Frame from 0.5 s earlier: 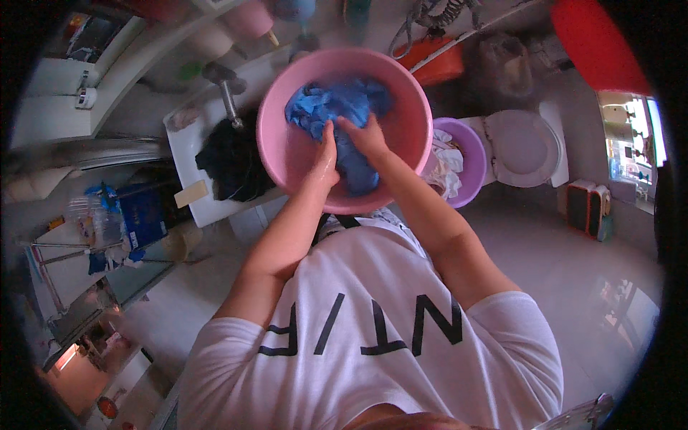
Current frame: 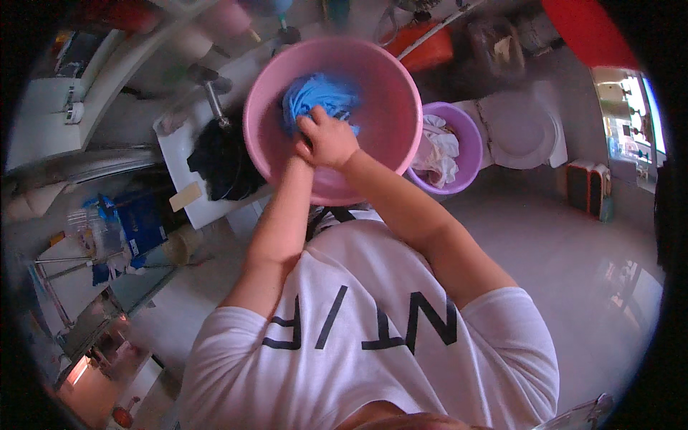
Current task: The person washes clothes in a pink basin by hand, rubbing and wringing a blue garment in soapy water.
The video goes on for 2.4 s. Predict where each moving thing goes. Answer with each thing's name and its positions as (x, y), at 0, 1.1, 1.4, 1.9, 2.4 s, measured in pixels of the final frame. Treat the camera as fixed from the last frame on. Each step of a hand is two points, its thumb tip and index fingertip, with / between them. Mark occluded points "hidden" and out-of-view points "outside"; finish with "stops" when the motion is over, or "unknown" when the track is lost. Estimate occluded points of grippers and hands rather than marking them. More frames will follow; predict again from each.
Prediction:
blue garment: (320, 102) (334, 101) (351, 106) (327, 108) (357, 117)
left hand: (307, 107)/(324, 105) (305, 104)/(319, 99) (314, 94)/(311, 87) (313, 97)/(314, 101) (321, 98)/(341, 94)
right hand: (305, 139)/(304, 122) (304, 142)/(303, 125) (316, 116)/(313, 98) (317, 164)/(299, 164) (374, 93)/(358, 100)

